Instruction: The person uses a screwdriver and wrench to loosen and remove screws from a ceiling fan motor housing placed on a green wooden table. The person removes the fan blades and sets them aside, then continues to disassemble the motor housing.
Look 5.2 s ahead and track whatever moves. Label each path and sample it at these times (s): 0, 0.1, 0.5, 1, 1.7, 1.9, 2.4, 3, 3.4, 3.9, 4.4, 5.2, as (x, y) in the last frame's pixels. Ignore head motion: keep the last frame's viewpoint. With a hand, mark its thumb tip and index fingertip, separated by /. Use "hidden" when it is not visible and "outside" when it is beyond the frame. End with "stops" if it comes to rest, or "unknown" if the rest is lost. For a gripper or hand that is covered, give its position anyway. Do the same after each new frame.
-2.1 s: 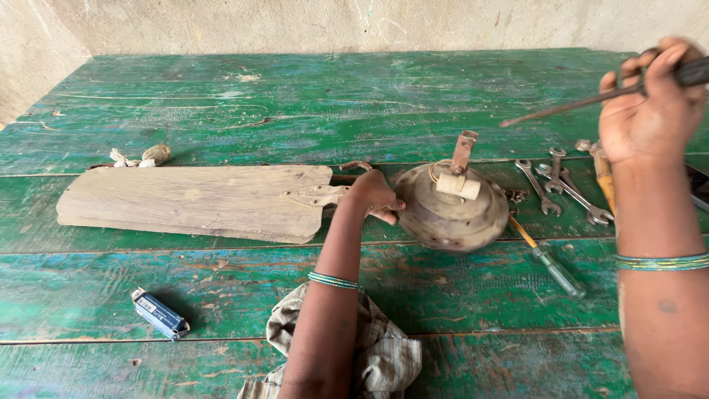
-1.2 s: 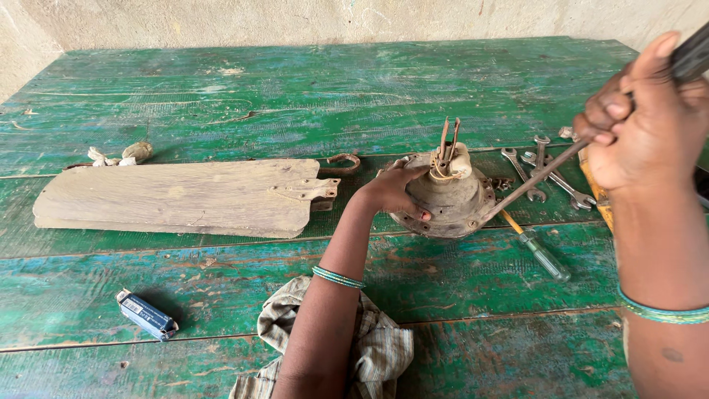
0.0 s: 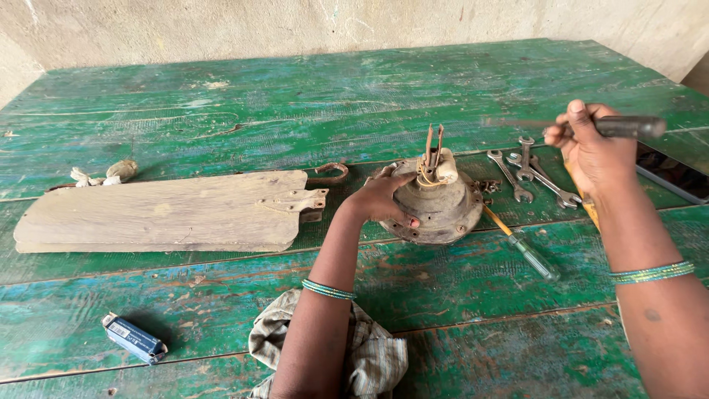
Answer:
black-handled screwdriver: (576, 125) (558, 120) (516, 182) (518, 187) stops
green-handled screwdriver with yellow shaft: (514, 239) (514, 239) (514, 239) (514, 239) (512, 216) (525, 139) (540, 109) (531, 125) (533, 125) (525, 128) (505, 129) (539, 123)
left hand: (413, 230)/(414, 171) (413, 230)/(413, 171) (414, 232)/(414, 173) (413, 231)/(413, 173) (413, 232)/(413, 172) (413, 232)/(414, 172) (417, 231)/(414, 171) (426, 230)/(411, 169) (426, 231)/(412, 169) (428, 232)/(415, 169) (495, 192)/(485, 187) (395, 161)/(368, 159)
right hand: (563, 111)/(567, 115) (538, 129)/(547, 124) (528, 209)/(515, 204) (534, 208)/(498, 209) (523, 220)/(501, 221) (524, 151)/(511, 142) (544, 118)/(541, 86) (532, 136)/(528, 110) (536, 136)/(531, 108) (526, 141)/(520, 117) (503, 140)/(494, 116) (574, 36)/(563, 48)

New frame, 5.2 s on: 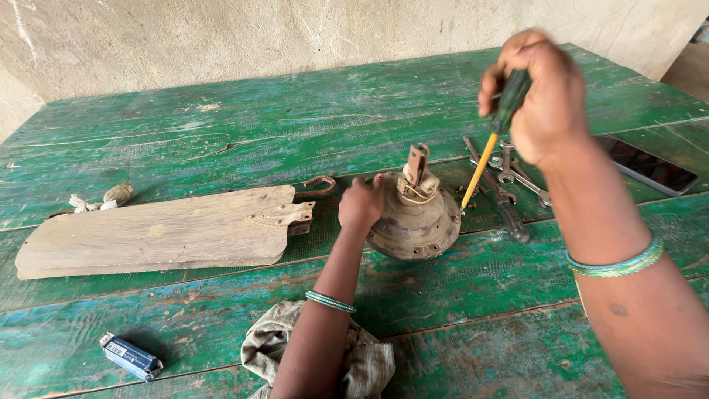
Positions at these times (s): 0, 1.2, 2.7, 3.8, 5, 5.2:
green-handled screwdriver with yellow shaft: (496, 131) (512, 117) (492, 117) (520, 118) (601, 101) (616, 93)
small metal screw: (454, 218) (454, 218) hidden hidden hidden (480, 182)
left hand: (380, 170)/(355, 169) (384, 179)/(371, 179) (485, 187)/(471, 179) (455, 209)/(459, 199) (455, 214)/(451, 202) (464, 202)/(455, 197)
right hand: (522, 50)/(514, 61) (551, 12)/(530, 50) (490, 72)/(506, 56) (521, 76)/(523, 38) (644, 51)/(662, 15) (669, 43)/(689, 11)

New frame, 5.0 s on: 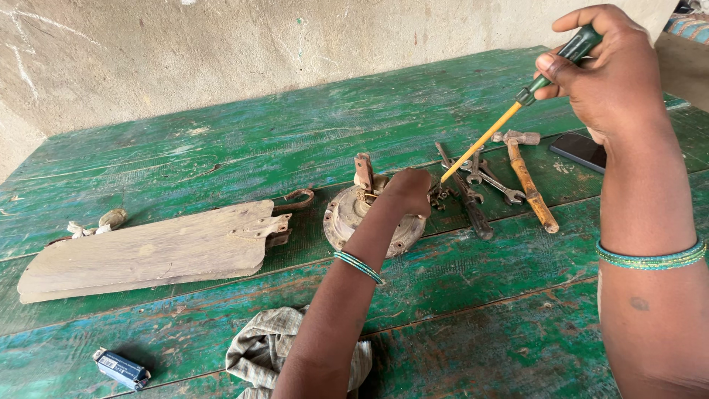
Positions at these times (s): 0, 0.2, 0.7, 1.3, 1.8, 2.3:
green-handled screwdriver with yellow shaft: (522, 100) (534, 92) (577, 74) (569, 92) (569, 92) (554, 91)
small metal screw: hidden (430, 180) (451, 189) hidden hidden hidden
left hand: (421, 211)/(418, 200) (429, 199)/(421, 195) (441, 182)/(447, 175) (443, 190)/(444, 186) (453, 171)/(461, 166) (337, 122)/(335, 120)
right hand: (549, 55)/(559, 23) (568, 47)/(579, 19) (626, 47)/(656, 20) (613, 68)/(639, 49) (613, 73)/(636, 47) (592, 74)/(588, 73)

